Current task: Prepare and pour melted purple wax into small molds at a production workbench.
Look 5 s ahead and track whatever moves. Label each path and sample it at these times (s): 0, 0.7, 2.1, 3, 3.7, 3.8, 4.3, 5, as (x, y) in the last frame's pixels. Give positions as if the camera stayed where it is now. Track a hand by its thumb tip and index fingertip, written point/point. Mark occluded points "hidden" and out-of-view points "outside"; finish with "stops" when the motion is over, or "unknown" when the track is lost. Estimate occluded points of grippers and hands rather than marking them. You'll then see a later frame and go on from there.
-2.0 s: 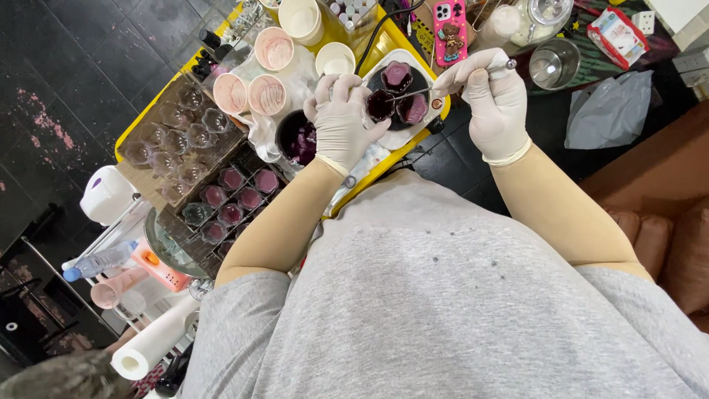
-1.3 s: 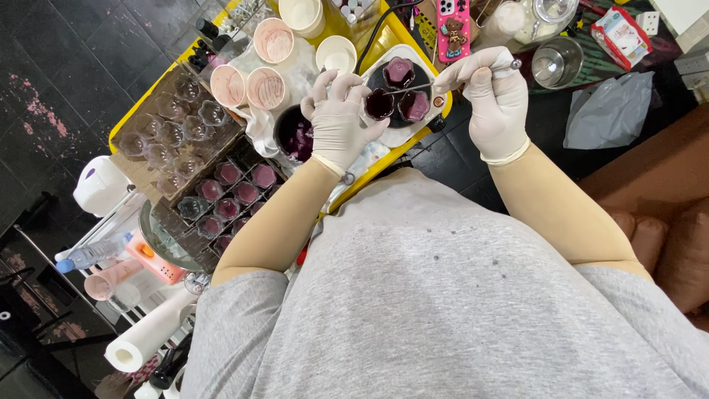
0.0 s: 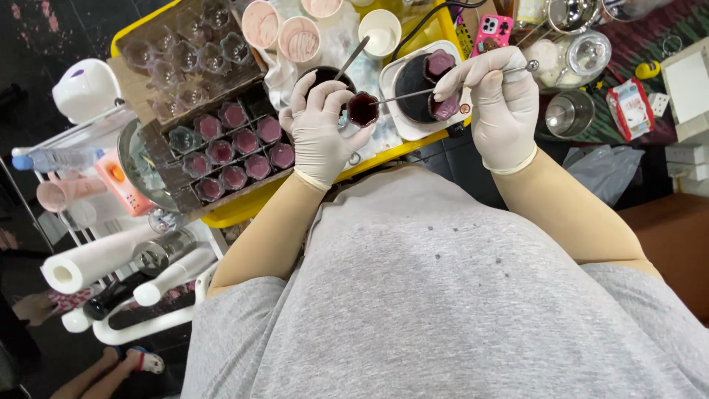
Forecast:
thin metal spatula: (449, 86) (402, 83) (362, 83) (336, 88) (308, 90) (305, 92) (298, 99) (307, 98)
clear flower-shaped mold cup: (362, 109) (288, 110) (267, 100) (266, 108) (269, 111) (270, 111) (271, 114) (272, 118)
left hand: (371, 126)/(354, 103) (304, 126)/(280, 103) (275, 119)/(253, 83) (278, 119)/(258, 88) (277, 124)/(260, 93) (277, 124)/(262, 94) (276, 125)/(262, 98) (269, 126)/(264, 100)
right hand: (491, 76)/(474, 84) (439, 70)/(427, 80) (398, 72)/(388, 81) (365, 77)/(358, 79) (329, 73)/(323, 85) (325, 76)/(319, 88) (318, 84)/(312, 91) (327, 86)/(322, 94)

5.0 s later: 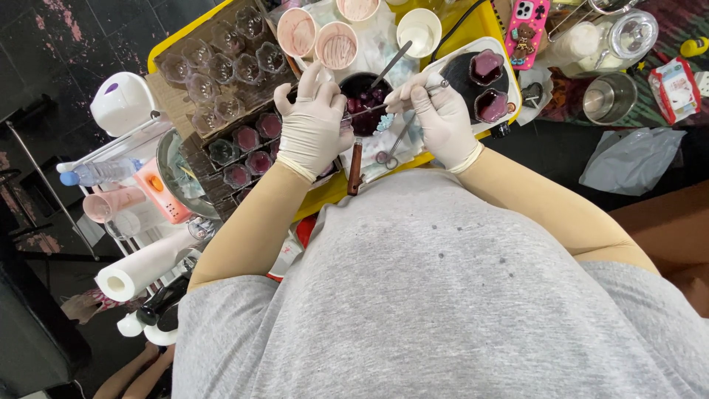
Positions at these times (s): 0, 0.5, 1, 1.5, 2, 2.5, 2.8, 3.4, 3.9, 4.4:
thin metal spatula: (392, 102) (393, 103) (403, 98) (428, 87) (440, 89) (445, 93) (445, 96) (614, 94) (574, 103) (576, 90)
clear flower-shaped mold cup: (343, 123) (341, 123) (334, 120) (300, 106) (252, 89) (244, 95) (239, 98) (247, 108) stops
left hand: (343, 131)/(339, 105) (340, 129)/(332, 102) (337, 131)/(324, 99) (315, 121)/(291, 100) (267, 99)/(236, 90) (267, 97)/(238, 95) (260, 96)/(237, 91) (411, 121)/(409, 90) (486, 144)/(467, 93) (508, 139)/(474, 98)
right hand: (414, 89)/(407, 97) (414, 90)/(405, 100) (423, 86)/(415, 95) (467, 80)/(452, 82) (483, 80)/(467, 85) (490, 84)/(471, 91) (487, 88)/(471, 92) (704, 98)/(659, 91) (579, 96)/(572, 94) (568, 94)/(565, 91)

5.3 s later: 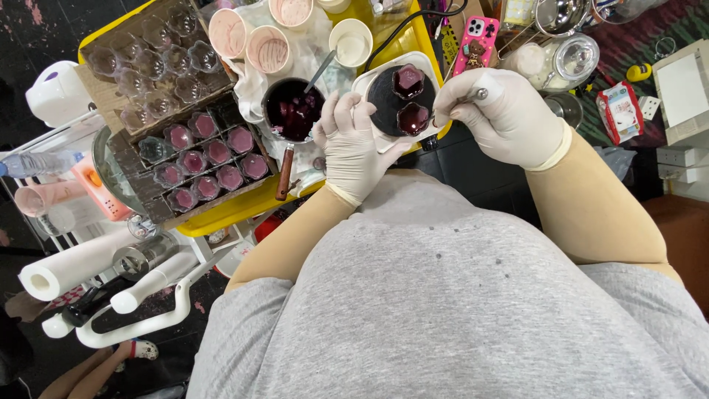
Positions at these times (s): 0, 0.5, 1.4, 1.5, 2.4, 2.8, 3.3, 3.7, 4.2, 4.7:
thin metal spatula: (452, 107) (450, 112) (511, 130) (519, 134) (437, 118) (435, 121) (426, 97) (420, 108) (409, 102) (391, 99)
left hand: (410, 146)/(371, 105) (402, 150)/(368, 106) (382, 132)/(351, 103) (380, 130)/(350, 102) (323, 117)/(298, 97) (329, 124)/(305, 104) (369, 158)/(336, 168) (366, 157)/(349, 163) (374, 154)/(349, 162) (376, 154)/(354, 160)
right hand: (447, 108)/(443, 107) (446, 117)/(441, 112) (524, 141)/(516, 147) (542, 141)/(535, 147) (471, 118)/(468, 111) (463, 126)/(463, 116) (429, 97)/(427, 92) (424, 103)/(423, 99) (411, 99)/(413, 89) (388, 106)/(386, 101)

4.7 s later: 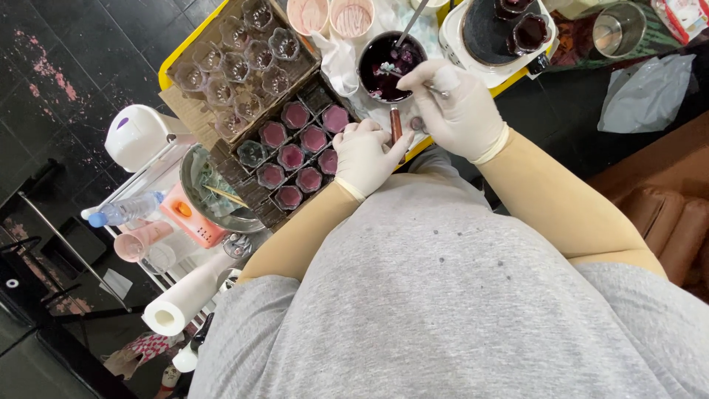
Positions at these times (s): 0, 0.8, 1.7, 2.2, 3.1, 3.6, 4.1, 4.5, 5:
thin metal spatula: (414, 81) (463, 101) (417, 106) (383, 129) (459, 86) (481, 92) (458, 80) (484, 83) (473, 83)
left hand: (411, 141)/(389, 151) (410, 144)/(393, 151) (413, 146)/(396, 147) (405, 171)/(392, 141) (415, 166)/(394, 151) stops
right hand: (413, 89)/(410, 85) (491, 99)/(500, 100) (421, 124)/(430, 119) (382, 161)/(379, 151) (492, 89)/(499, 95) (514, 92)/(523, 95) (491, 85)/(498, 91) (515, 87)/(526, 94) (509, 84)/(518, 82)

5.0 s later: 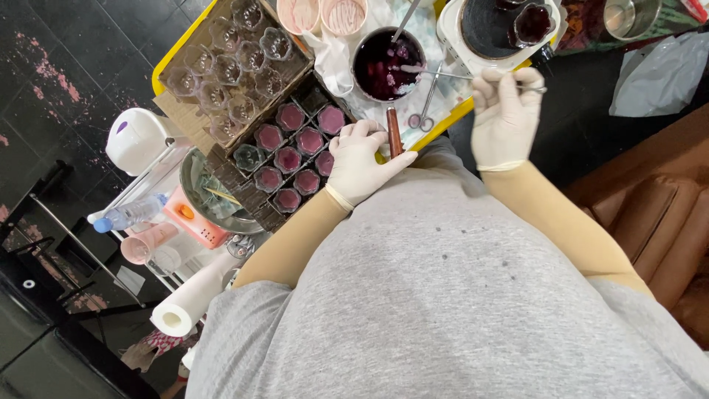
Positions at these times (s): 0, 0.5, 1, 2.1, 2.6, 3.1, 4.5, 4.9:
thin metal spatula: (472, 79) (484, 81) (457, 93) (412, 44) (371, 126) (376, 128) (439, 88) (411, 94)
left hand: (412, 163)/(391, 149) (412, 162)/(391, 149) (412, 163)/(391, 148) (411, 168)/(392, 145) (396, 171)/(383, 141) (390, 179)/(388, 153) (406, 184)/(389, 148) (407, 182)/(389, 146)
right hand: (508, 78)/(518, 77) (516, 81)/(526, 79) (484, 90)/(500, 88) outside/(434, 14) (381, 165)/(377, 161) (378, 178)/(376, 177) (432, 93)/(441, 101) (424, 99)/(414, 103)

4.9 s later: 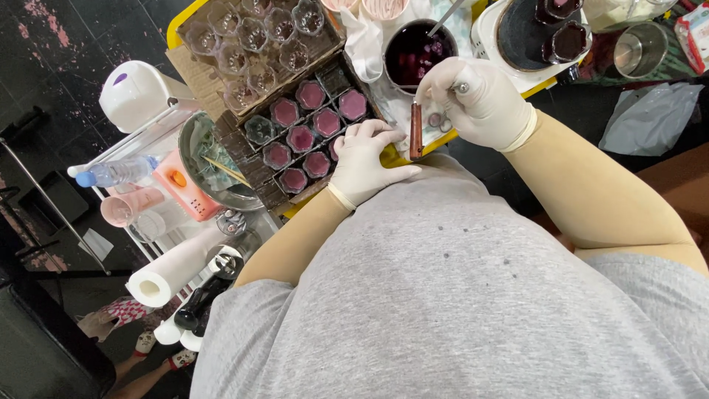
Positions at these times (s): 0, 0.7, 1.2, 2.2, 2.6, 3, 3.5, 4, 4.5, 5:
thin metal spatula: (438, 88) (479, 94) (480, 101) (469, 105) (490, 110) (480, 75) (448, 56) (449, 59) (486, 57) (489, 60)
left hand: (417, 177)/(402, 139) (415, 181)/(398, 138) (413, 182)/(398, 138) (411, 185)/(397, 139) (409, 181)/(394, 139) (397, 99)/(393, 76) (411, 67)/(409, 58) (403, 78)/(401, 76) (379, 89)/(357, 29) (372, 97)/(343, 28)
right hand: (449, 94)/(441, 96) (520, 91)/(527, 96) (515, 105)/(521, 112) (501, 113)/(508, 120) (519, 119)/(529, 124) (503, 70)/(527, 77) (456, 50)/(479, 53) (460, 47)/(483, 45) (506, 44)/(526, 50) (511, 49)/(527, 58)

